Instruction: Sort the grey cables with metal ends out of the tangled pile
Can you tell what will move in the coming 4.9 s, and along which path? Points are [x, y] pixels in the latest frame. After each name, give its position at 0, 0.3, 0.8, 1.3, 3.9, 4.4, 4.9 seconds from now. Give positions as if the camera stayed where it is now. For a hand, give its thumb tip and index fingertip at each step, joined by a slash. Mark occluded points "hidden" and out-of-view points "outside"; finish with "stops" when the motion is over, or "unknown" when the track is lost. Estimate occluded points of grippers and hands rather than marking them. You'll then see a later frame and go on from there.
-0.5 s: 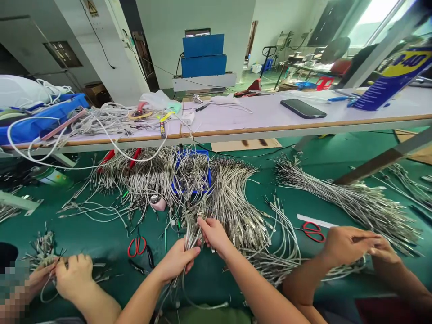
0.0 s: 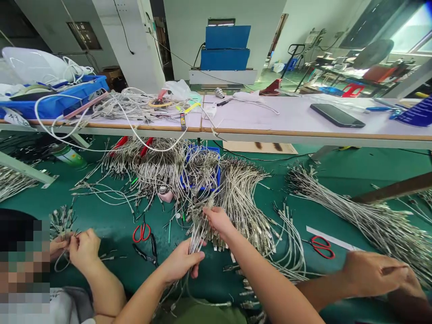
bundle of grey cables with metal ends: [196, 241] [192, 241] [179, 237] [150, 260] hidden hidden [199, 223]
left hand: [207, 252]/[206, 245] [200, 256]/[199, 250] [190, 249]/[187, 247] [133, 200]/[181, 232] [63, 222]/[76, 213] [71, 219]/[80, 212] [195, 198]/[199, 199]

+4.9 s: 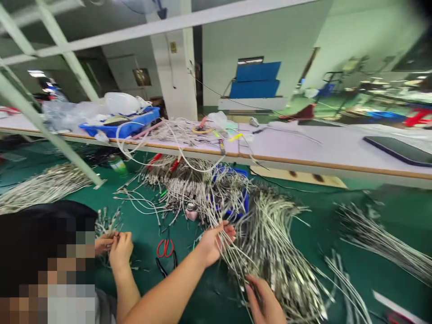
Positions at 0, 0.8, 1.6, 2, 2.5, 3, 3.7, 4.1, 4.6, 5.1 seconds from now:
bundle of grey cables with metal ends: [229, 252] [238, 244] [237, 233] [243, 238] [243, 259] [207, 241] [276, 273] [271, 280] [263, 291] [275, 279]
left hand: [225, 222]/[229, 224] [241, 239]/[242, 230] [229, 207]/[230, 202] [223, 206]/[231, 203] [214, 201]/[218, 192] [231, 237]/[227, 243] [288, 278]/[284, 261] [277, 266]/[283, 267] [258, 246]/[253, 261] [280, 267]/[272, 287]

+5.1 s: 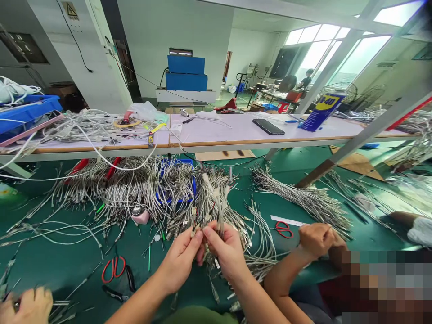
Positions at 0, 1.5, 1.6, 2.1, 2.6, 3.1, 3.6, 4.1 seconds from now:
bundle of grey cables with metal ends: [203, 241] [190, 254] [187, 252] [188, 246] [185, 252] [184, 249] [179, 248] [183, 250]
left hand: [204, 230]/[203, 248] [187, 215]/[180, 230] [182, 206]/[180, 214] [175, 205]/[182, 215] [180, 214]/[181, 207] [183, 217]/[188, 214] [169, 207]/[174, 199] [192, 225]/[187, 215]
right hand: [209, 222]/[209, 229] [210, 220]/[202, 226] [209, 223]/[195, 236] [215, 214]/[209, 225] [203, 223]/[199, 225] [185, 244]/[186, 236] [187, 248]/[185, 253] [201, 235]/[193, 248]

